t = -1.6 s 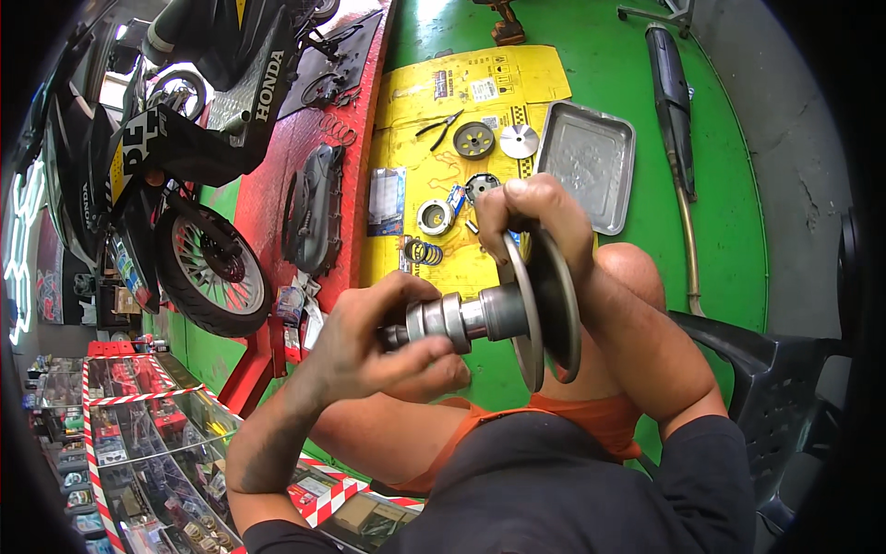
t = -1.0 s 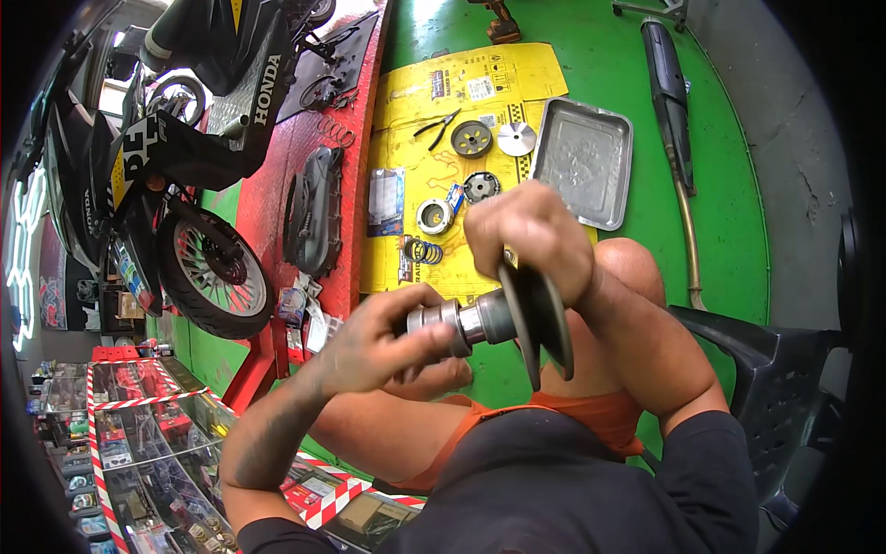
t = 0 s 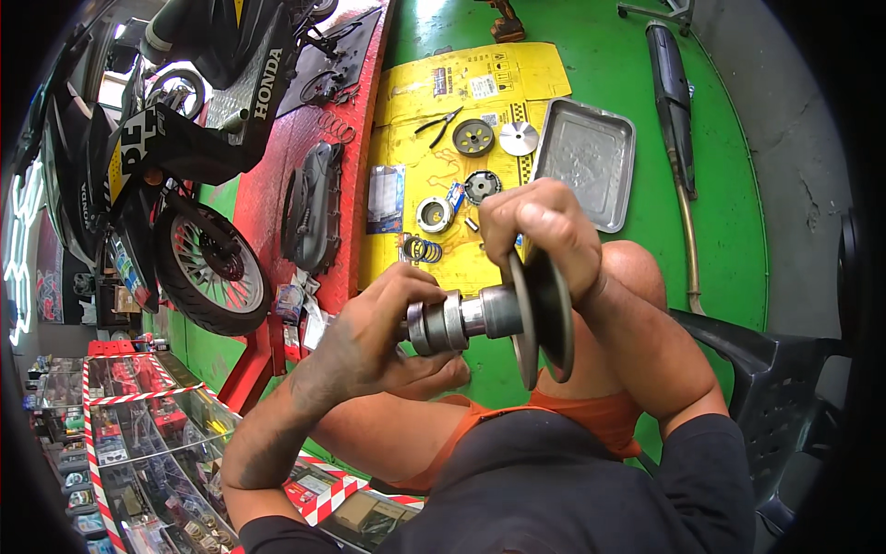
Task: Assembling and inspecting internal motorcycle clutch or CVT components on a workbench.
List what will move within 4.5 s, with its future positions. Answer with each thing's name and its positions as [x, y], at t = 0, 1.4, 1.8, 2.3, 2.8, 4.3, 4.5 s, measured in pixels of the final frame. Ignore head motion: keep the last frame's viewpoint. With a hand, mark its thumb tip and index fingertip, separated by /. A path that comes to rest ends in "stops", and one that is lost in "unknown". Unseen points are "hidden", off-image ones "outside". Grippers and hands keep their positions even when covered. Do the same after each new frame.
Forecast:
steel CVT driven pulley assembly: [529, 313] [522, 308] [517, 326] [518, 333] [534, 310] [553, 266] [543, 290]
large chrome socket: [433, 325] [436, 334] [430, 339] [433, 346] [434, 326] [385, 356] [385, 356]
thin steel clutch nut: hidden hidden hidden hidden hidden [479, 261] [472, 295]
left hand: [454, 344]/[445, 299] [442, 367]/[462, 299] [442, 382]/[464, 314] [452, 388]/[472, 317] [431, 370]/[453, 304] [455, 274]/[461, 212] [441, 327]/[470, 271]
right hand: [519, 241]/[511, 277] [494, 203]/[491, 257] [491, 202]/[489, 262] [488, 230]/[485, 278] [503, 212]/[505, 218] [567, 148]/[552, 206] [551, 157]/[539, 219]

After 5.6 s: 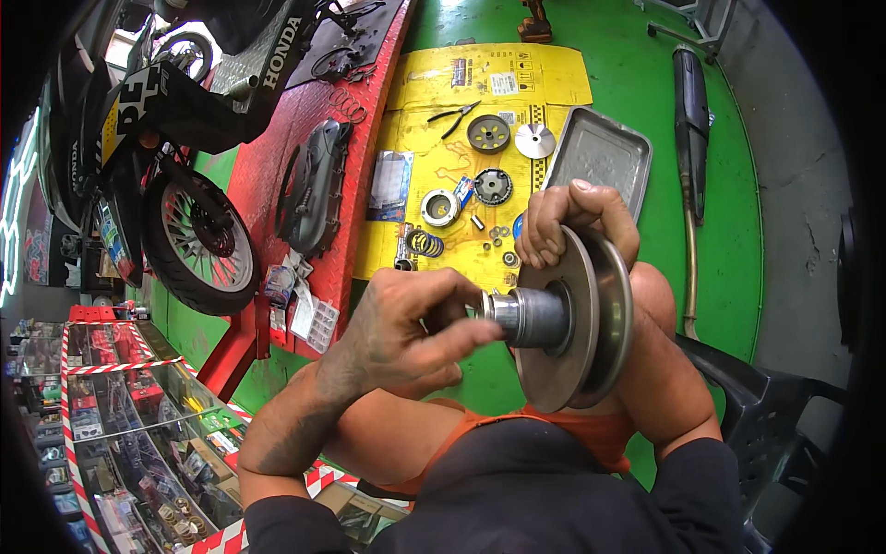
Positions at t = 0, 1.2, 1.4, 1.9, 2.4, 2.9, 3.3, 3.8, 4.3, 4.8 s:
steel CVT driven pulley assembly: [566, 319] [546, 332] [540, 324] [545, 334] [549, 330] [549, 329] [555, 323] [549, 325] [543, 324] [539, 327]
thin steel clutch nut: [486, 310] [468, 329] [471, 311] [468, 326] [475, 319] [479, 320] [473, 315] stops
left hand: [466, 351]/[480, 306] [499, 345]/[452, 312] [491, 301]/[463, 324] [468, 342]/[478, 317] [462, 364]/[482, 323] [467, 346]/[478, 315] [469, 333]/[482, 297] [450, 342]/[468, 274] [462, 351]/[486, 278] [466, 325]/[476, 294]
right hand: [580, 187]/[558, 244] [555, 195]/[540, 256] [587, 225]/[552, 279] [580, 220]/[546, 279] [585, 210]/[557, 271] [583, 210]/[556, 276] [586, 205]/[559, 271] [586, 207]/[559, 271] [579, 221]/[549, 282] [579, 221]/[550, 283]

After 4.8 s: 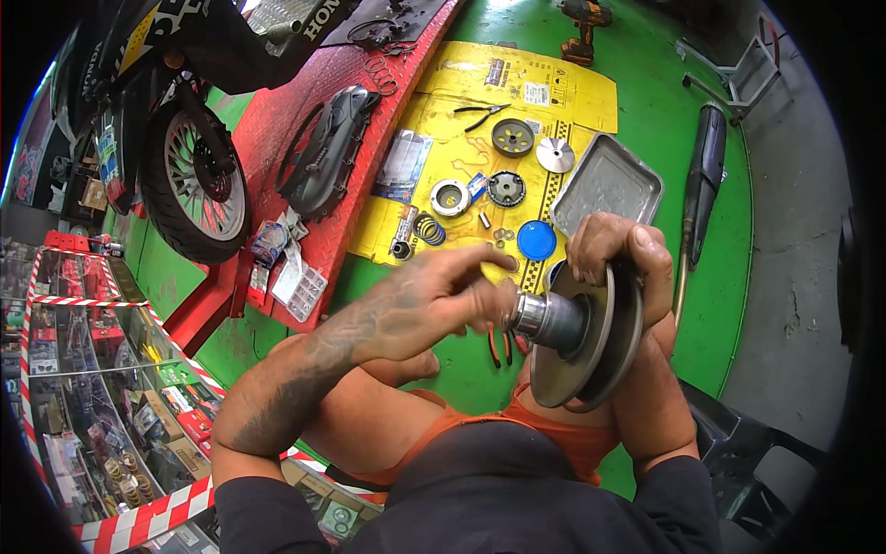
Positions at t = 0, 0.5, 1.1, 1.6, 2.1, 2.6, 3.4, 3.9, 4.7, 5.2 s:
steel CVT driven pulley assembly: [580, 327] [584, 329] [594, 328] [597, 327] [597, 327] [597, 328] [596, 324] [593, 320] [590, 335] [603, 323]
thin steel clutch nut: [511, 307] [519, 309] [525, 308] [529, 306] [525, 312] [526, 316] [527, 306] [528, 299] [534, 302] [537, 304]
left hand: [504, 314]/[517, 285] [514, 341]/[533, 299] [522, 338]/[525, 298] [523, 322]/[544, 292] [532, 339]/[547, 291] [539, 331]/[541, 296] [556, 309]/[549, 283] [531, 309]/[534, 286] [548, 343]/[562, 286] [529, 331]/[536, 273]
right hand: [637, 235]/[595, 287] [644, 235]/[602, 287] [646, 218]/[609, 274] [648, 217]/[611, 274] unknown

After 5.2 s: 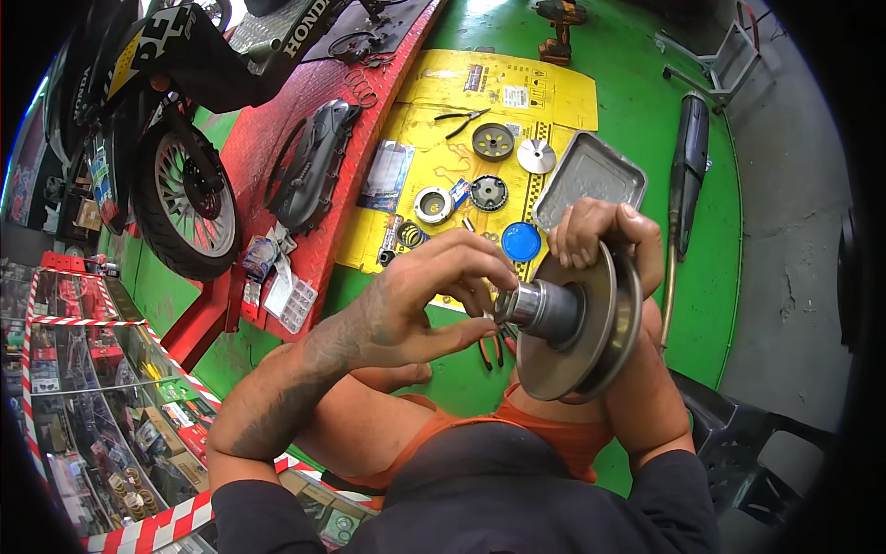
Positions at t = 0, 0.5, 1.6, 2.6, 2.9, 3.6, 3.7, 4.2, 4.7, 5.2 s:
steel CVT driven pulley assembly: [573, 317] [561, 324] [563, 320] [564, 330] [556, 325] [572, 319] stops
thin steel clutch nut: [505, 302] [497, 306] [493, 304] [497, 333] [488, 304] [494, 309] [492, 310] [491, 305] [491, 301] [483, 305]
left hand: [497, 329]/[504, 271] [494, 338]/[508, 273] [506, 312]/[512, 268] [500, 338]/[526, 290] [503, 307]/[518, 260] [512, 329]/[515, 283] [499, 333]/[502, 294] [478, 334]/[491, 289] [482, 343]/[503, 275] [477, 341]/[494, 301]
right hand: [625, 213]/[589, 268] [616, 214]/[581, 273] [617, 209]/[583, 268] [591, 205]/[571, 268] [608, 223]/[568, 276] [606, 203]/[578, 254] [602, 203]/[576, 254] [603, 206]/[579, 251] [605, 206]/[577, 250] [614, 200]/[583, 253]

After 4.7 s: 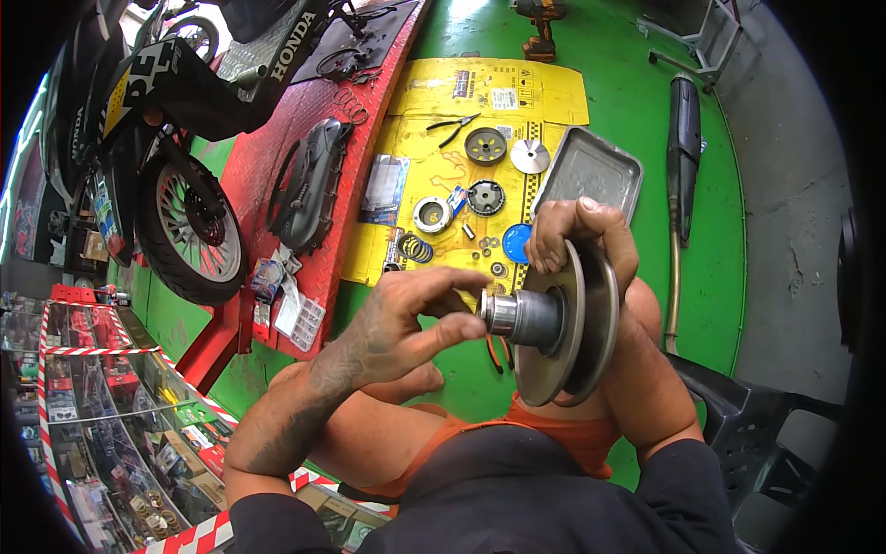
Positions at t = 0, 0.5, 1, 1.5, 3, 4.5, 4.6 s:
left hand: [476, 350]/[491, 282] [472, 348]/[486, 308] [474, 326]/[485, 278] [477, 335]/[477, 298] [477, 336]/[499, 285] [490, 334]/[500, 298] [487, 327]/[497, 284]

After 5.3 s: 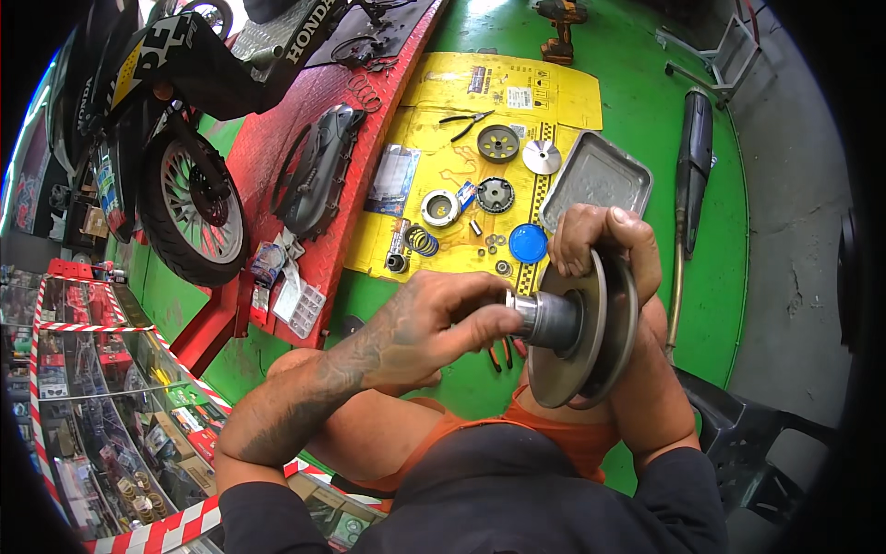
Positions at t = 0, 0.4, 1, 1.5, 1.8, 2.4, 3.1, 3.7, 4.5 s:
steel CVT driven pulley assembly: [576, 325] [576, 322] [576, 323] [573, 320] [570, 321] [571, 323] [581, 322] [578, 335] [553, 351]
thin steel clutch nut: [507, 307] [505, 308] [507, 320] [505, 307] [503, 308] [505, 308] [513, 305] [523, 313] hidden
left hand: [493, 349]/[515, 305] [479, 348]/[514, 302] [497, 339]/[522, 293] [503, 340]/[522, 280] [496, 351]/[521, 283] [494, 345]/[517, 266] [494, 347]/[507, 258] [523, 363]/[547, 303] [534, 302]/[529, 264]
right hand: [619, 211]/[587, 273] [620, 208]/[588, 269] [614, 212]/[584, 272] [616, 208]/[584, 269] [610, 210]/[579, 271] [614, 210]/[586, 271] [627, 213]/[597, 271] [553, 281]/[581, 239] [480, 292]/[511, 245]

